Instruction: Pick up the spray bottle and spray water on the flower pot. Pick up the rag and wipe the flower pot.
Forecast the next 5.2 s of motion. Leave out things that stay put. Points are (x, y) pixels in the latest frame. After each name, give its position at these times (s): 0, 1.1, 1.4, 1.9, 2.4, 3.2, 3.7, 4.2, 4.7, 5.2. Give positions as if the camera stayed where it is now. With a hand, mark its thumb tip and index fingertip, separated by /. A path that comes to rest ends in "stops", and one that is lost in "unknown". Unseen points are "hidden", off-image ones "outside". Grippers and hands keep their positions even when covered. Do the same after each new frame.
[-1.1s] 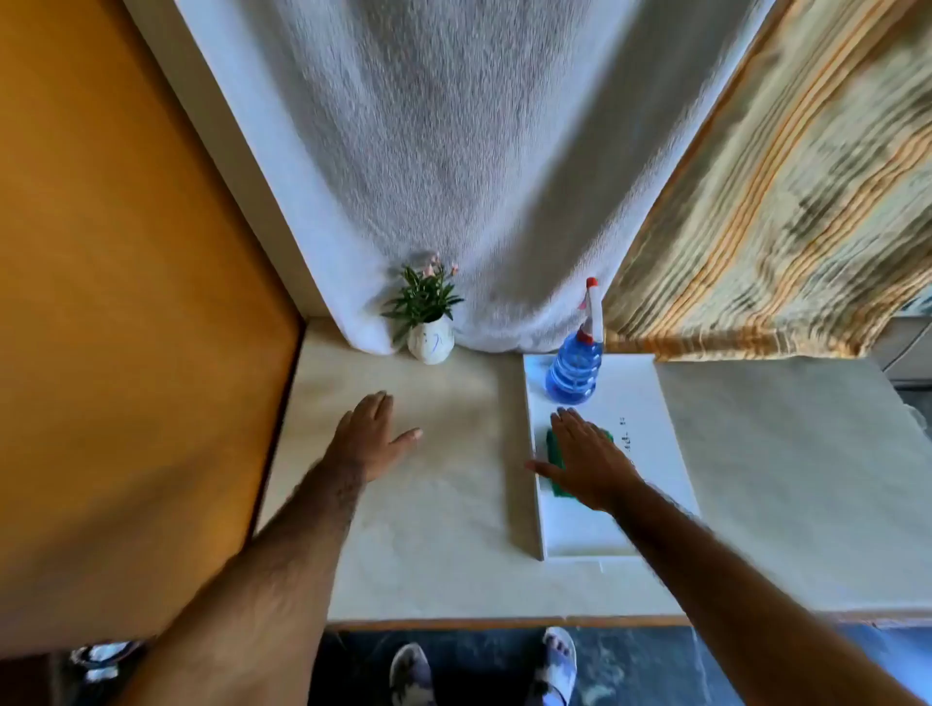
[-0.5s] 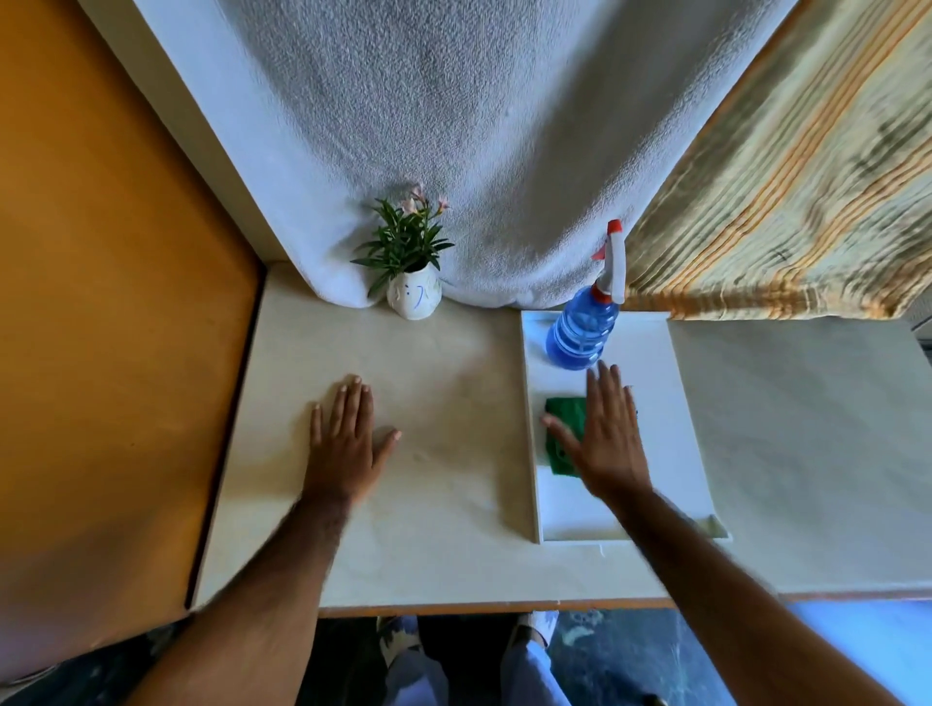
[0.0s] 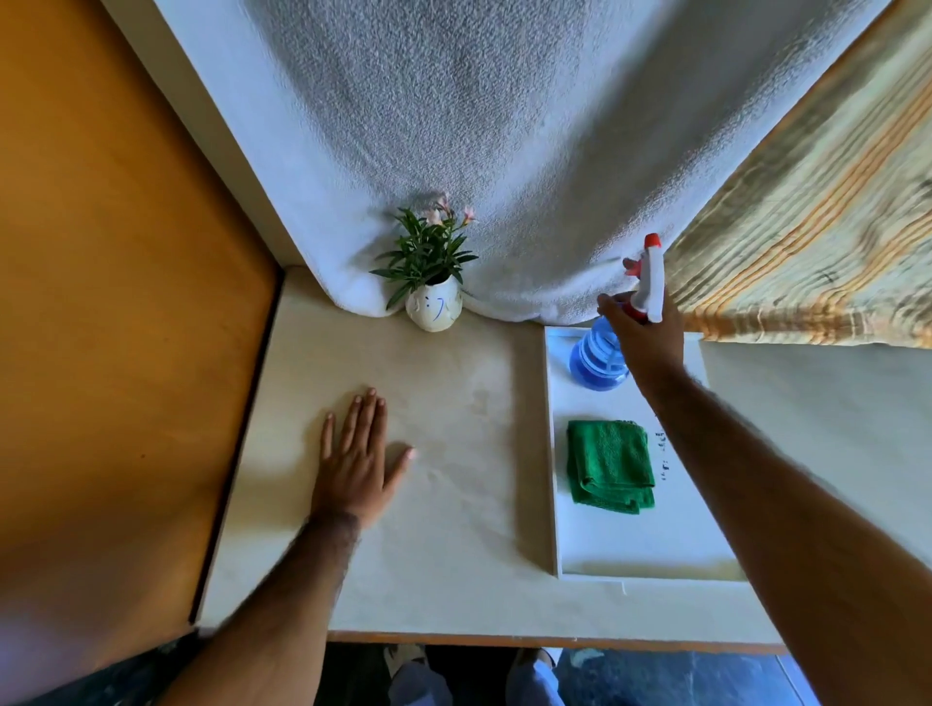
blue spray bottle: (612, 341) (493, 418) (492, 422) (526, 384) (615, 330) (622, 335) stops
green rag: (610, 464) (610, 464) (610, 464) (610, 464) (610, 464) (610, 464) (599, 454) (460, 383) (412, 322) (416, 333)
right hand: (602, 301)/(619, 278) (438, 341)/(458, 363) (447, 350)/(457, 367) (509, 315)/(506, 323) (625, 284)/(631, 260) (600, 399)/(641, 393) (608, 491)/(597, 433) (477, 404)/(458, 376) (429, 335)/(408, 317) (430, 351)/(408, 331)

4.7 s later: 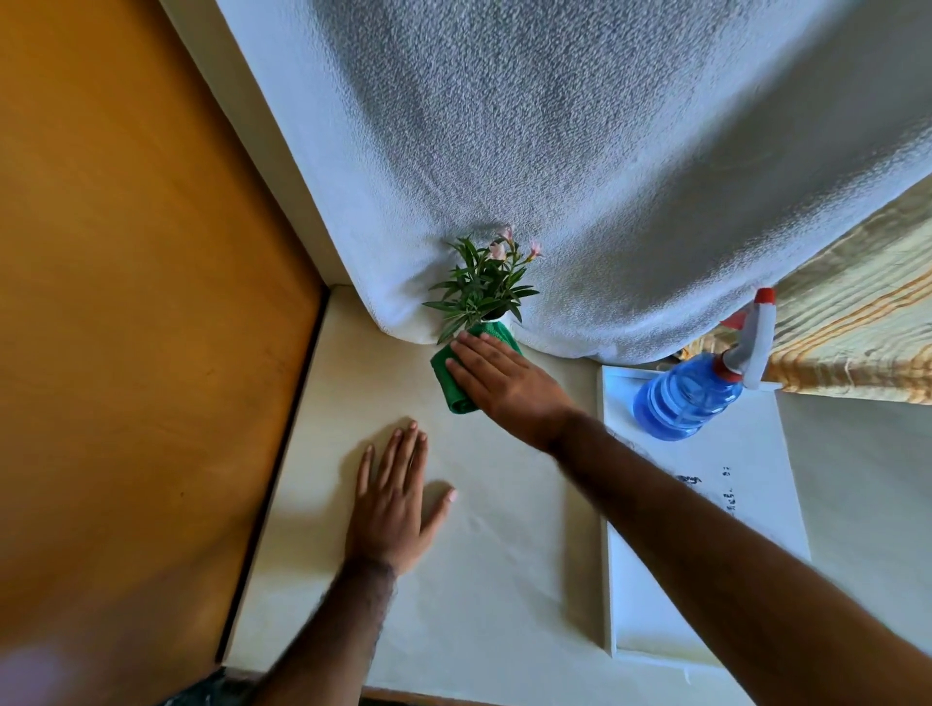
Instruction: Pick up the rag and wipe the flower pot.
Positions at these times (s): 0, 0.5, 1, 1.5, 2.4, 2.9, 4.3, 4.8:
green rag: (470, 367) (470, 373) (459, 361) (458, 378) (482, 380) (481, 361) (455, 386) (534, 416)
right hand: (482, 374)/(460, 353) (480, 388)/(458, 365) (466, 368)/(445, 353) (474, 390)/(450, 374) (514, 394)/(478, 369) (515, 380)/(476, 349) (496, 410)/(445, 377) (564, 432)/(525, 392)

